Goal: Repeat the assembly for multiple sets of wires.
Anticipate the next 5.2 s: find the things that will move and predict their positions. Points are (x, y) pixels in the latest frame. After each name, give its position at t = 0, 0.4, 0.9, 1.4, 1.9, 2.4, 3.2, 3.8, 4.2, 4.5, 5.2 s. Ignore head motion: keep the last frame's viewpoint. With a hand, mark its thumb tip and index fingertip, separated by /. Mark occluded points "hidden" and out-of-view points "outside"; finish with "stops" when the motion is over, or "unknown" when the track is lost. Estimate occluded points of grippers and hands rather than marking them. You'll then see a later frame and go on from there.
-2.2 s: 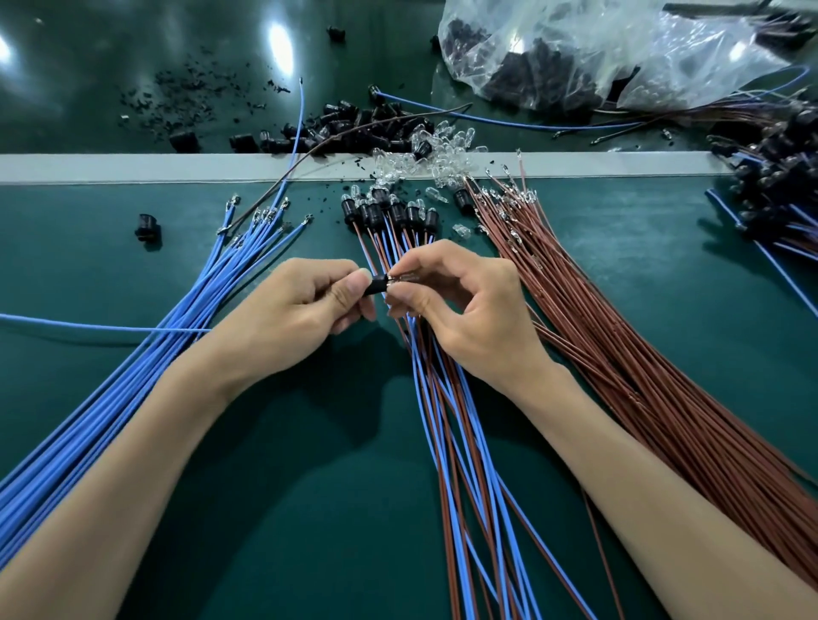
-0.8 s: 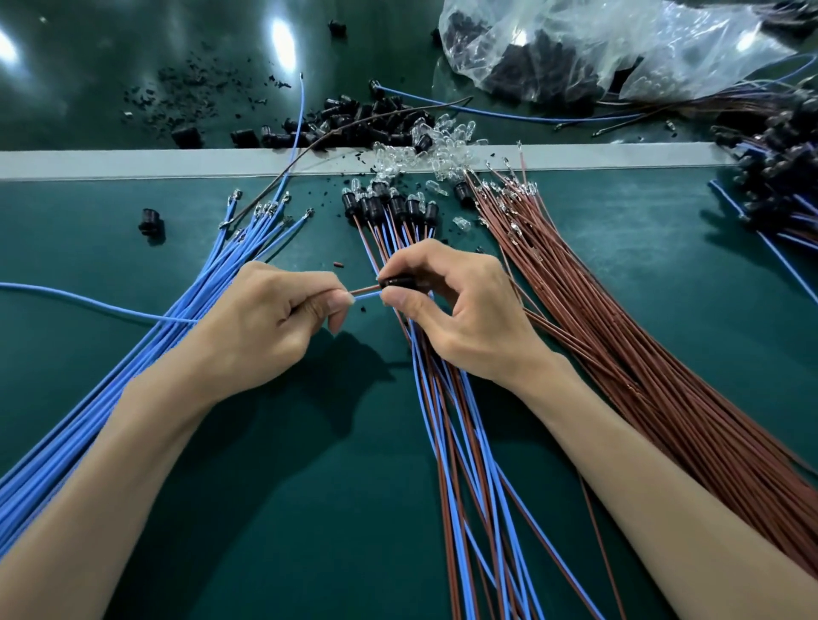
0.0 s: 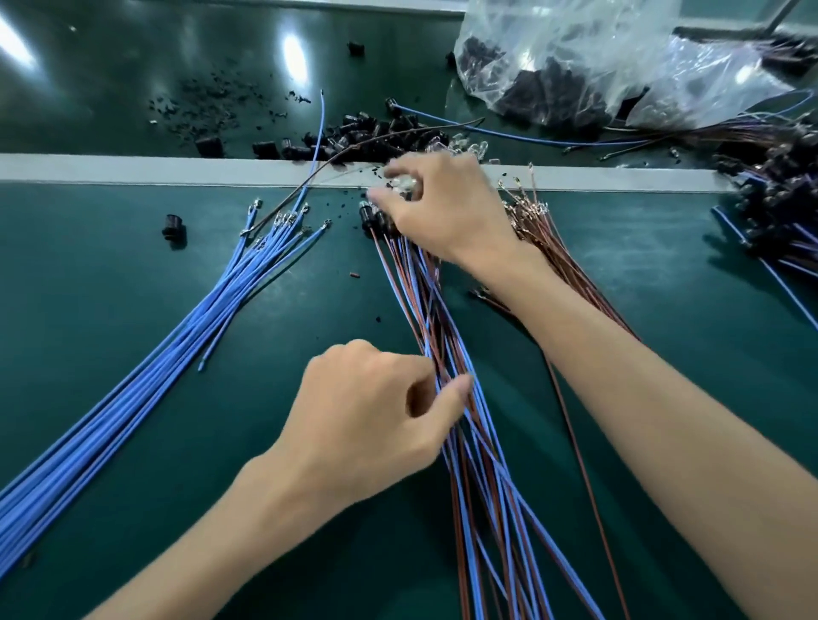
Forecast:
black lamp socket: hidden hidden hidden (332, 292) (333, 295) (335, 299) (386, 342) (377, 323) (371, 313) (373, 309) (384, 324)
brown wire with metal terminal: hidden hidden hidden hidden (565, 325) (570, 253) (356, 271) (359, 338) (552, 202) (518, 231) (567, 281)
left hand: (472, 380)/(395, 421) (412, 325)/(366, 383) (373, 294)/(360, 330) (346, 284)/(361, 278) (351, 287)/(371, 318) (364, 289)/(371, 315) (417, 331)/(432, 357) (307, 265)/(331, 285) (401, 320)/(415, 297) (400, 319)/(416, 295) (414, 323)/(426, 320)
right hand: (374, 183)/(380, 166) (337, 144)/(329, 132) (333, 140)/(333, 120) (451, 249)/(456, 250) (500, 288)/(527, 304) (520, 180)/(551, 180) (293, 153)/(312, 160) (359, 382)/(371, 409) (493, 230)/(501, 219) (475, 237)/(490, 228) (404, 300)/(407, 297)

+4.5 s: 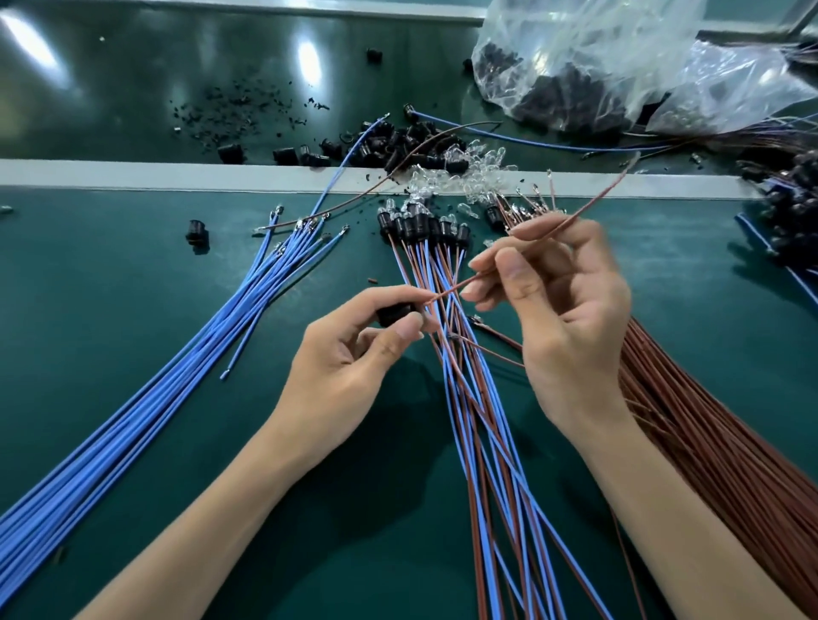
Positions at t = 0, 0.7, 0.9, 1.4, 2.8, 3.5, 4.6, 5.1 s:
black lamp socket: (395, 313) (406, 329) (421, 325) hidden hidden (283, 252) (373, 301) (404, 324)
brown wire with metal terminal: (543, 238) (592, 288) (609, 265) (524, 253) (413, 378) (317, 407) (349, 454) (359, 460)
blue wire with metal terminal: hidden hidden hidden hidden hidden hidden (445, 202) (622, 172)
left hand: (421, 324)/(438, 301) (436, 328)/(447, 325) (443, 336)/(450, 319) (458, 354)/(475, 361) (432, 325)/(451, 331) (269, 230)/(309, 244) (391, 295)/(393, 300) (428, 324)/(431, 325)
right hand: (499, 244)/(516, 235) (426, 305)/(429, 303) (494, 250)/(482, 263) (466, 268)/(469, 293) (439, 297)/(429, 308) (330, 473)/(351, 477) (506, 162)/(526, 159) (510, 212)/(491, 235)

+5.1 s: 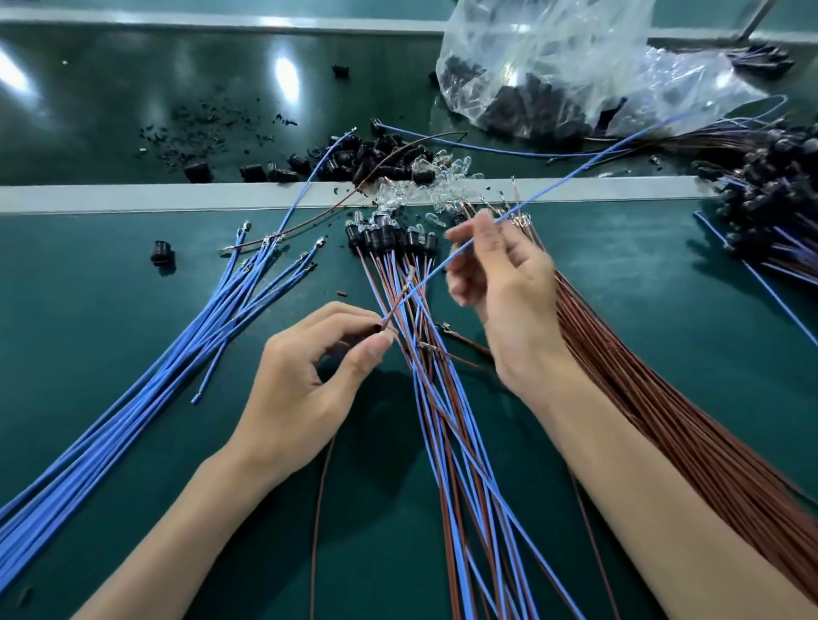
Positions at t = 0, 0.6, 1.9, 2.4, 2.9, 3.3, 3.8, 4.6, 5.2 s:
black lamp socket: (367, 335) (354, 319) (367, 345) hidden hidden hidden hidden (354, 346) (336, 352)
brown wire with metal terminal: (323, 476) (315, 471) (303, 490) (310, 494) (316, 490) (316, 495) (318, 499) (286, 506) (221, 561)
blue wire with metal terminal: (569, 176) (574, 203) (541, 237) (530, 286) (530, 237) (440, 286) (393, 341) (101, 568) (114, 566)
small clear bulb: (457, 252) (457, 252) (457, 252) (457, 252) (457, 252) (457, 252) (457, 252) (457, 252) (432, 273)
left hand: (390, 334)/(395, 334) (373, 322)/(374, 318) (393, 346)/(401, 337) (395, 343)/(412, 342) (397, 344)/(418, 347) (399, 348)/(417, 356) (399, 349)/(415, 355) (371, 346)/(391, 344) (375, 330)/(375, 341)
right hand: (467, 219)/(448, 242) (478, 230)/(482, 229) (419, 275)/(426, 276) (376, 331)/(384, 329) (389, 306)/(401, 314) (392, 295)/(401, 315) (428, 262)/(409, 268) (402, 307)/(388, 292) (430, 250)/(425, 233)

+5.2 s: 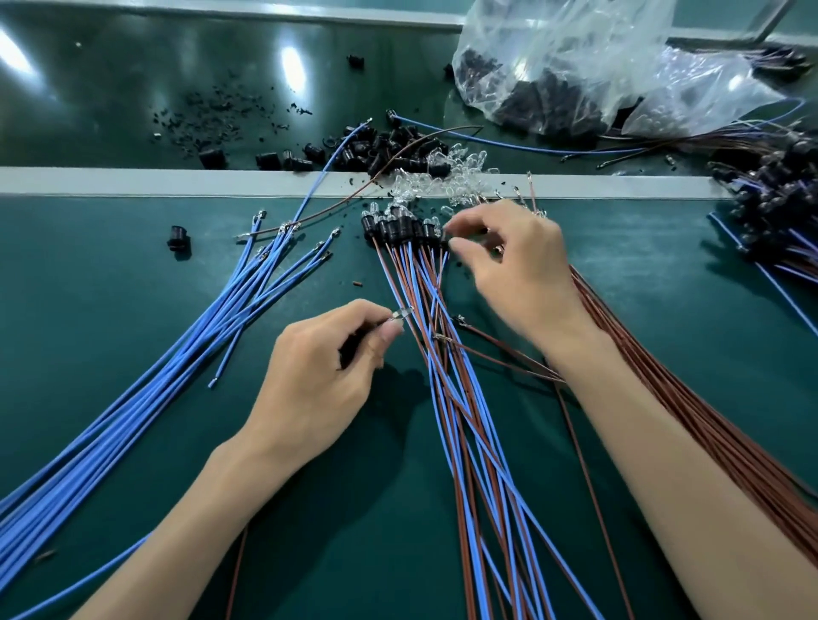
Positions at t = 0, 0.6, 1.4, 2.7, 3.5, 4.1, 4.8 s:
brown wire with metal terminal: (242, 543) (239, 547) (240, 550) (247, 549) (249, 548) (255, 547) (224, 582)
blue wire with metal terminal: (138, 545) (129, 552) (138, 547) (174, 515) (150, 542) (160, 538) (203, 460)
small clear bulb: (455, 265) (427, 288) (422, 326) (418, 335) (406, 323) (413, 323) (420, 332)
left hand: (395, 320)/(393, 331) (396, 321)/(400, 328) (415, 337)/(409, 350) (421, 341)/(417, 349) (408, 331)/(396, 350) (408, 317)/(408, 310) (412, 330)/(425, 351)
right hand: (449, 243)/(443, 226) (435, 297)/(420, 282) (419, 325)/(419, 322) (414, 333)/(405, 327) (410, 332)/(396, 315) (414, 330)/(412, 317) (421, 334)/(426, 321)

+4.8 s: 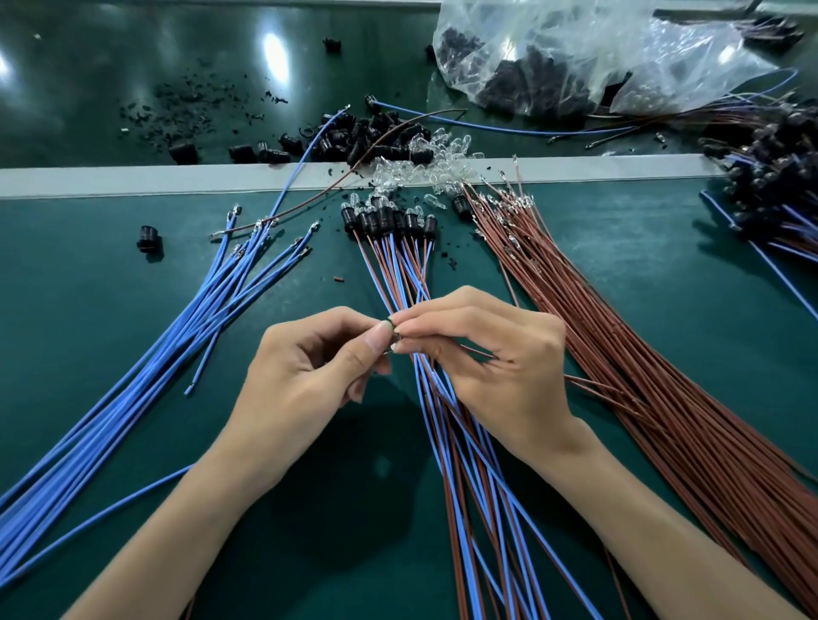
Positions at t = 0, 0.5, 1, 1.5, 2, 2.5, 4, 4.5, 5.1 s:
black lamp socket: hidden hidden hidden hidden hidden hidden (378, 338) (388, 351) (391, 338)
brown wire with metal terminal: (190, 607) (188, 587) (189, 594) (189, 589) (188, 583) (216, 528) (276, 489) (234, 506) (217, 509)
blue wire with metal terminal: (166, 479) (160, 470) (175, 464) (136, 490) (116, 507) (110, 506) (48, 529) (106, 502) (98, 515)
small clear bulb: (395, 332) (394, 348) (399, 359) (399, 349) (397, 345) (398, 343) (438, 297) (408, 331) (415, 317)
left hand: (388, 330)/(403, 350) (391, 345)/(396, 371) (400, 358)/(396, 380) (408, 356)/(397, 383) (389, 347)/(403, 376) (393, 356)/(405, 373) (368, 341)/(369, 373) (383, 356)/(382, 378) (407, 356)/(391, 360)
right hand: (400, 332)/(404, 319) (401, 346)/(402, 332) (404, 351)/(403, 343) (394, 356)/(390, 319) (400, 339)/(390, 318) (404, 339)/(393, 318) (438, 299)/(436, 274) (409, 333)/(404, 300) (417, 321)/(415, 288)

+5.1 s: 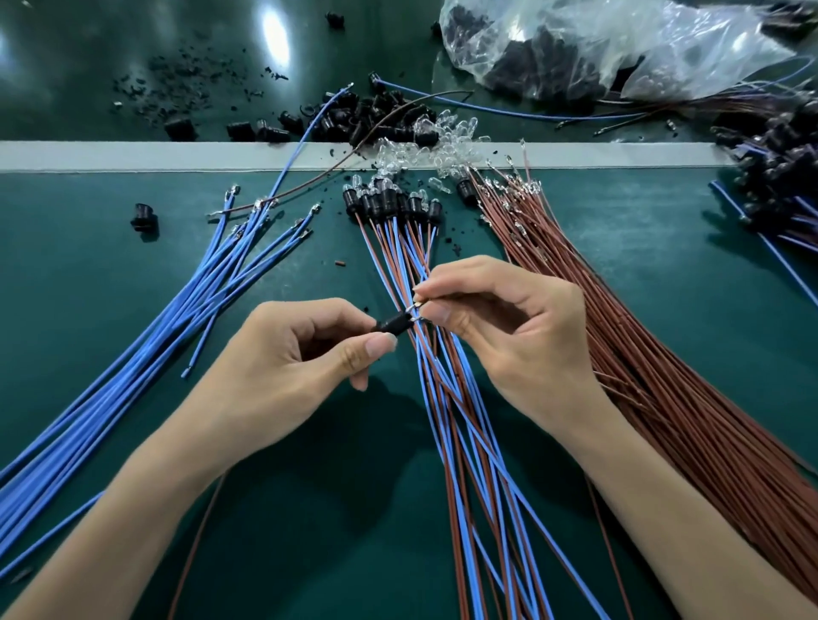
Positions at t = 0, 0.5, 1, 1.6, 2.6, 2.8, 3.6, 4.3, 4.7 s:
black lamp socket: (395, 325) (395, 328) (410, 353) (447, 301) hidden hidden hidden hidden hidden
brown wire with metal terminal: (215, 496) (220, 505) (225, 513) (262, 480) hidden hidden hidden hidden hidden
blue wire with metal terminal: (92, 501) (140, 459) (127, 479) (407, 327) hidden hidden hidden hidden hidden
black lamp socket: hidden hidden hidden hidden (365, 296) (367, 300) (374, 319) stops
brown wire with metal terminal: hidden hidden hidden hidden (576, 377) (553, 366) (412, 246) (522, 201) (547, 197)
left hand: (412, 343)/(394, 348) (392, 337)/(391, 357) (401, 355)/(401, 397) (397, 347)/(402, 387) (387, 282)/(388, 291) (366, 262)/(367, 327) (410, 314)/(426, 367) (407, 320)/(402, 361) (407, 315)/(409, 331)
right hand: (421, 308)/(421, 274) (412, 318)/(411, 283) (392, 363)/(390, 335) (426, 311)/(425, 295) (425, 293)/(428, 281) (493, 364)/(506, 346) (482, 115)/(473, 107) (414, 266)/(403, 282) (483, 210)/(472, 225)

